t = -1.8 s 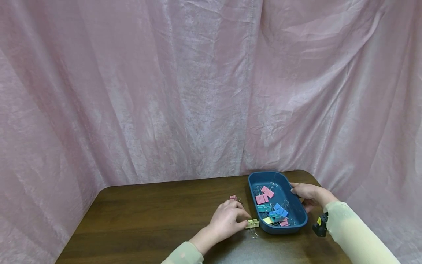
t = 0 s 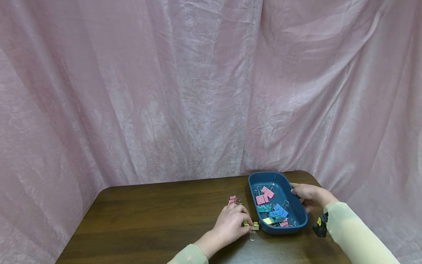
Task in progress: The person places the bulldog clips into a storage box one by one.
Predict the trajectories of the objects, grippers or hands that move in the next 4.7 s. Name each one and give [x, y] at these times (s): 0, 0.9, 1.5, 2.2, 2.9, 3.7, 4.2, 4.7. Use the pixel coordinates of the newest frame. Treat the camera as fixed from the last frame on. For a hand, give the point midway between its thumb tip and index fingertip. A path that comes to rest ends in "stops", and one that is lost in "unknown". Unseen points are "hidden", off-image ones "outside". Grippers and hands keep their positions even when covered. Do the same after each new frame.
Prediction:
yellow bulldog clips: [252, 226] [249, 227] [247, 228] [246, 226] [244, 226] [242, 223] [242, 221] [243, 218]
left hand: [249, 226] [244, 221] [244, 220] [243, 218] [241, 218] [239, 215] [240, 213] [240, 210]

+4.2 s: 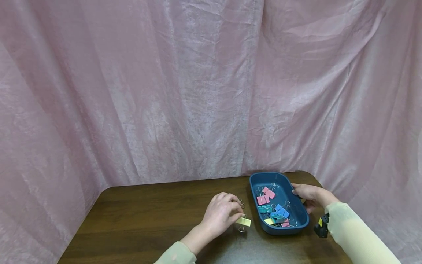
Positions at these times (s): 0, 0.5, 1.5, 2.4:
yellow bulldog clips: [243, 221] [245, 218] [250, 208] [253, 199]
left hand: [241, 213] [241, 211] [246, 201] [251, 191]

